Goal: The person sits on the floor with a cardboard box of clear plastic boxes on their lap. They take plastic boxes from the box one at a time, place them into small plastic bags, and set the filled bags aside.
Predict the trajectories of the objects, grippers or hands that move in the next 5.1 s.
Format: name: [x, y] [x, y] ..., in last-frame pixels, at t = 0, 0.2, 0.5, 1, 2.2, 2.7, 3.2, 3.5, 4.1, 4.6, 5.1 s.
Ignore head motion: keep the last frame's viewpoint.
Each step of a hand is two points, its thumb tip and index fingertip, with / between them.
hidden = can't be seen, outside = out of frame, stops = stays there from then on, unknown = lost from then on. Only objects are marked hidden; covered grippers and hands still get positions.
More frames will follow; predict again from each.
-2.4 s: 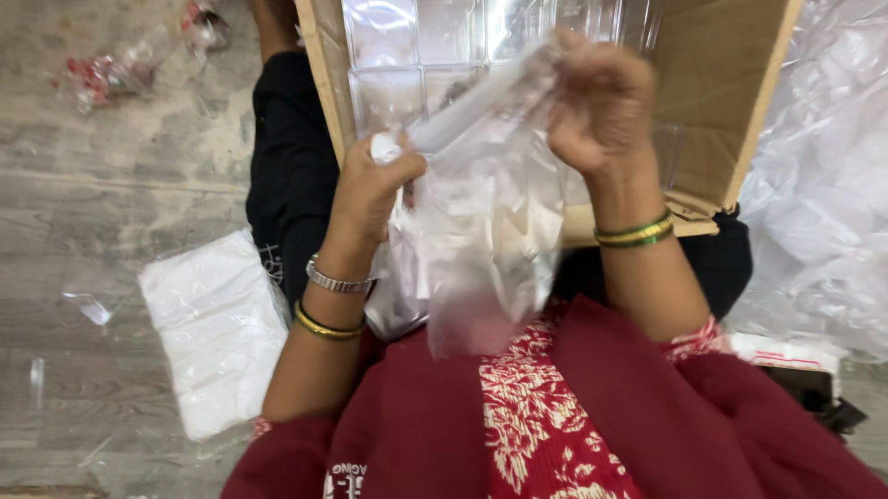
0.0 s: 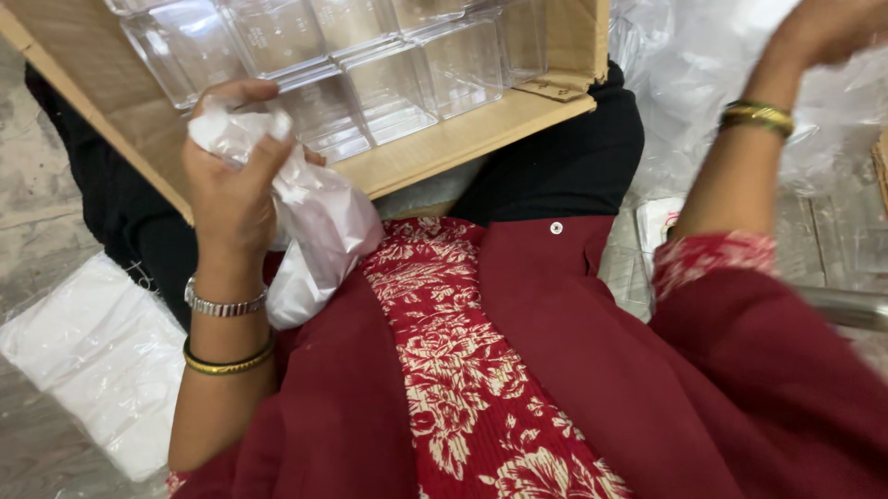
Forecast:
bunch of white plastic bags: [308, 215] [308, 215] [164, 297] [274, 248] [283, 269] [302, 265] [298, 265] [293, 271] [269, 272] [324, 236] [316, 240]
clear plastic box: [462, 67] [462, 67] [462, 67] [451, 68] [315, 135] [292, 146] [278, 162] [273, 173] [241, 141] stops
clear plastic box: [390, 93] [390, 93] [390, 93] [390, 93] [390, 93] [390, 93] [390, 93] [390, 93] [410, 91] [383, 143] [342, 136]
left hand: [281, 129]/[269, 93] [290, 133]/[271, 109] [67, 187]/[83, 209] [270, 165]/[272, 138] [269, 162]/[279, 121] [299, 161]/[285, 106] [286, 164]/[286, 114] [273, 168]/[277, 123] [276, 169]/[249, 142] [325, 139]/[339, 114] [262, 134]/[326, 93]

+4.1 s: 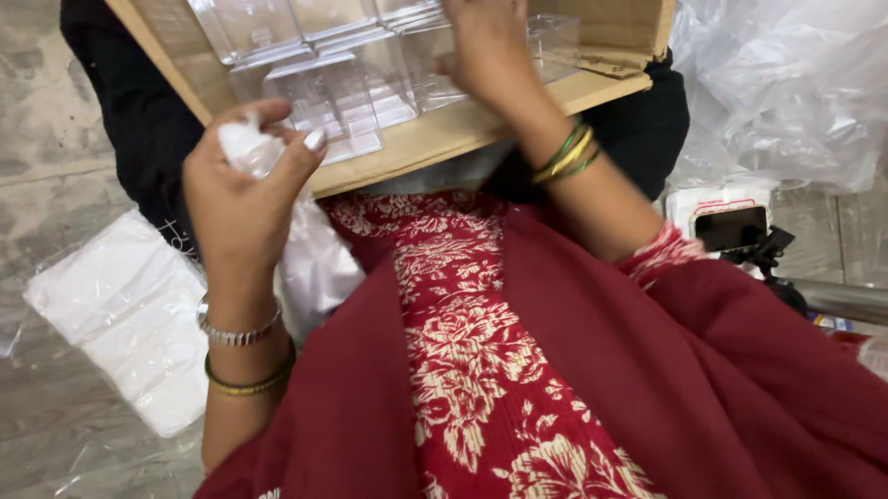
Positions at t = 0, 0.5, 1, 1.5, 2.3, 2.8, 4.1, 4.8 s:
bunch of white plastic bags: [305, 243] [360, 210] [355, 214] [352, 220] [356, 224] [338, 221] [333, 165] [331, 179]
clear plastic box: [441, 67] [421, 119] [383, 110] [374, 105] [380, 122] [331, 102] hidden hidden
thin translucent plastic bag: hidden hidden hidden hidden hidden hidden [378, 75] [381, 145]
left hand: [317, 139]/[290, 111] [370, 112]/[379, 87] [313, 103]/[371, 63] [337, 105]/[347, 49] [359, 124]/[368, 70] [348, 122]/[330, 94] [337, 55]/outside [358, 83]/[337, 66]
right hand: [439, 66]/outside [478, 84]/[457, 28] [436, 61]/[436, 18] [447, 119]/[440, 20] [415, 228]/[399, 49] [430, 99]/[454, 4] [387, 66]/[410, 23] [469, 34]/[478, 15]

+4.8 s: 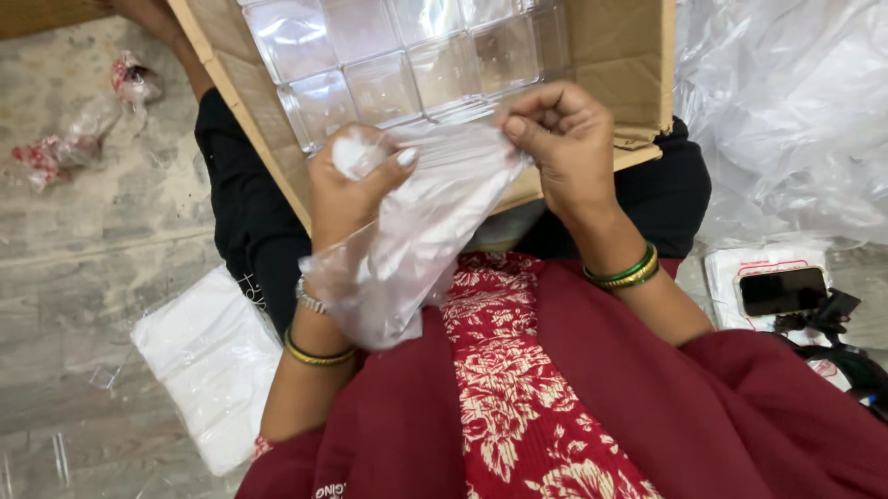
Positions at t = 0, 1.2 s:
bunch of white plastic bags: [388, 236] [413, 244]
thin translucent plastic bag: [430, 208] [456, 166]
left hand: [414, 160]/[398, 149] [422, 149]/[409, 133]
right hand: [504, 121]/[511, 107] [500, 131]/[482, 112]

